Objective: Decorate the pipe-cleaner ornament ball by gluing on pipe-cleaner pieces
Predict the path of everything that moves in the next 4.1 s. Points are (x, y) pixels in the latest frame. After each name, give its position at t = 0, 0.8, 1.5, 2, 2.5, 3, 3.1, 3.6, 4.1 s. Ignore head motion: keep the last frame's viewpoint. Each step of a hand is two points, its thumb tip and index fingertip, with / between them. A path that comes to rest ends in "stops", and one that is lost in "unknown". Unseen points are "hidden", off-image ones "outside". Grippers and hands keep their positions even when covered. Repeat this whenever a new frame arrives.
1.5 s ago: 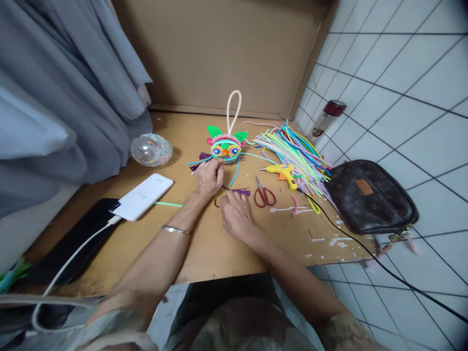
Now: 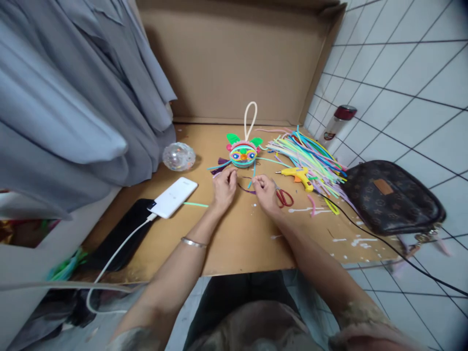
purple tassel cord: (246, 189) (234, 185) (238, 188) (248, 190) (252, 187) stops
left hand: (235, 173)/(239, 171) (253, 175)/(252, 180) (248, 171)/(245, 183) (254, 183)/(257, 187) (253, 181)/(253, 185) (254, 182)/(254, 185) (253, 181)/(254, 184) (250, 181)/(251, 185) (250, 184)/(251, 188)
right hand: (252, 179)/(253, 184) (248, 179)/(250, 184) (255, 182)/(255, 182) (256, 178)/(256, 182) (256, 178)/(256, 182) (257, 179)/(258, 184) (258, 178)/(258, 184) (271, 161)/(269, 167) (312, 144)/(308, 141)

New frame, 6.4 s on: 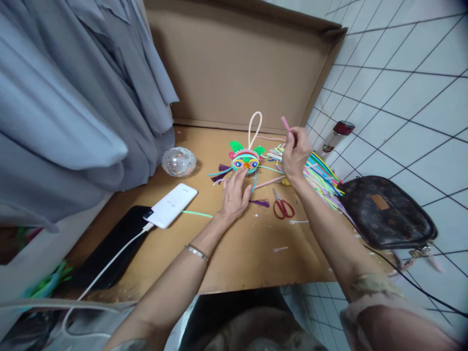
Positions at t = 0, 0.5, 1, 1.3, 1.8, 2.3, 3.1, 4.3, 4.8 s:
pink pipe cleaner: (288, 131) (247, 188) (250, 208) (253, 205) (255, 194) (245, 180) (245, 177) (242, 154) (250, 168)
long pale pink pipe cleaner: (269, 182) (269, 182) (275, 184) (313, 137) hidden hidden hidden hidden hidden
left hand: (250, 185)/(248, 170) (242, 179)/(245, 178) (237, 178)/(240, 177) (238, 176)/(234, 171) (236, 173)/(232, 172) (237, 175)/(238, 176) (232, 175)/(233, 176) (229, 164)/(232, 161) (241, 169)/(245, 167)
right hand: (292, 134)/(283, 134) (250, 190)/(243, 191) (303, 174)/(298, 174) (327, 166)/(327, 165) (260, 177)/(255, 178) (253, 182)/(248, 183) (258, 183)/(252, 182) (253, 152)/(248, 154) (261, 170)/(256, 173)

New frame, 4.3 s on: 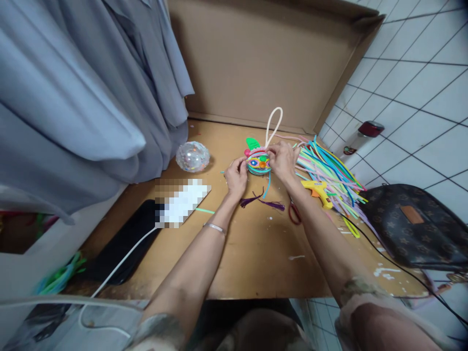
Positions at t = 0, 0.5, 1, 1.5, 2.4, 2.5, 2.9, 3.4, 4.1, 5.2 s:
pink pipe cleaner: (258, 152) (267, 168) (357, 174) hidden hidden hidden hidden hidden hidden (249, 172)
left hand: (244, 162)/(247, 159) (259, 169)/(261, 167) (255, 184)/(257, 183) (263, 192)/(266, 192) (262, 191)/(264, 189) (261, 191)/(264, 190) (261, 191)/(265, 189) (261, 191)/(264, 190) (258, 189)/(263, 186) (233, 169)/(236, 166)
right hand: (271, 151)/(265, 153) (280, 171)/(273, 174) (343, 167)/(337, 168) (349, 167)/(343, 165) (349, 215)/(350, 215) (346, 215)/(348, 214) (353, 217)/(355, 214) (353, 209)/(352, 208) unknown

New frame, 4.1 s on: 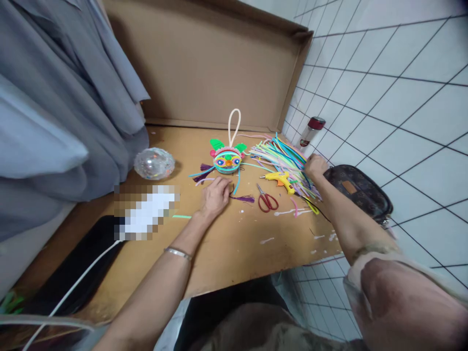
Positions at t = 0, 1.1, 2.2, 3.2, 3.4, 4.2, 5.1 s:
pink pipe cleaner: hidden (216, 171) (225, 170) (220, 180) (221, 175) stops
left hand: (227, 185)/(232, 182) (199, 169)/(203, 167) (215, 174)/(219, 174) (194, 176)/(200, 175) (192, 175)/(198, 174) (194, 174)/(198, 169) (210, 173)/(214, 170)

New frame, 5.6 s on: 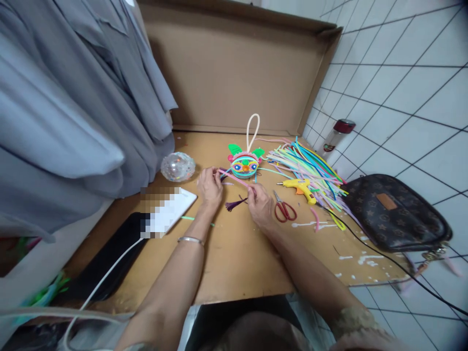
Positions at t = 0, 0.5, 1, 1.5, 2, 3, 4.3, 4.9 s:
pink pipe cleaner: (236, 178) (320, 157) hidden hidden hidden hidden hidden hidden
blue pipe cleaner piece: (226, 173) (227, 175) (218, 166) (246, 175) (262, 183) (253, 195) (233, 217) (233, 217)
short pale pink pipe cleaner piece: hidden (221, 184) (221, 184) (221, 184) (221, 184) (221, 184) (245, 189) (250, 187)
left hand: (216, 174)/(218, 171) (213, 181)/(214, 181) (206, 175)/(209, 173) (228, 181)/(234, 175) (232, 182)/(236, 181) (252, 203)/(250, 204) (247, 189)/(242, 193) (247, 189)/(240, 193)
right hand: (251, 188)/(246, 189) (319, 157)/(315, 156) (263, 178)/(254, 177) (247, 188)/(244, 182) (266, 176)/(263, 190) (256, 181)/(255, 190) (250, 186)/(247, 187) (260, 180)/(259, 187)

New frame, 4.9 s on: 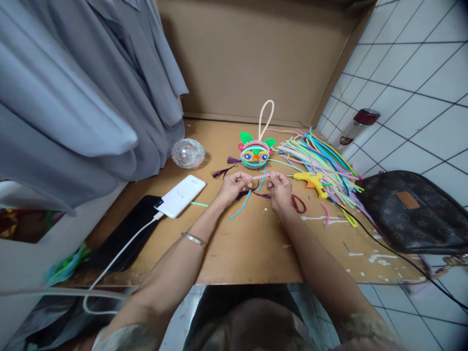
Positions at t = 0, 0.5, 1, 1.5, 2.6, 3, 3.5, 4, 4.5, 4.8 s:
short pale pink pipe cleaner piece: (261, 176) (248, 176) (250, 174) (252, 175) (243, 176) (249, 174) (245, 176) (258, 177) (256, 178) (253, 155)
left hand: (257, 179)/(250, 182) (241, 160)/(236, 174) (231, 157)/(234, 173) (247, 166)/(246, 175) (235, 161)/(236, 169) (247, 166)/(244, 170) (246, 166)/(243, 172) (255, 180)/(252, 184) (254, 180)/(251, 183) (250, 158)/(246, 161)
right hand: (271, 170)/(269, 178) (258, 179)/(259, 183) (263, 177)/(264, 181) (261, 178)/(262, 182) (253, 182)/(255, 186) (256, 179)/(257, 186) (254, 179)/(251, 190) (258, 178)/(258, 180) (262, 177)/(262, 179) (260, 156)/(259, 159)

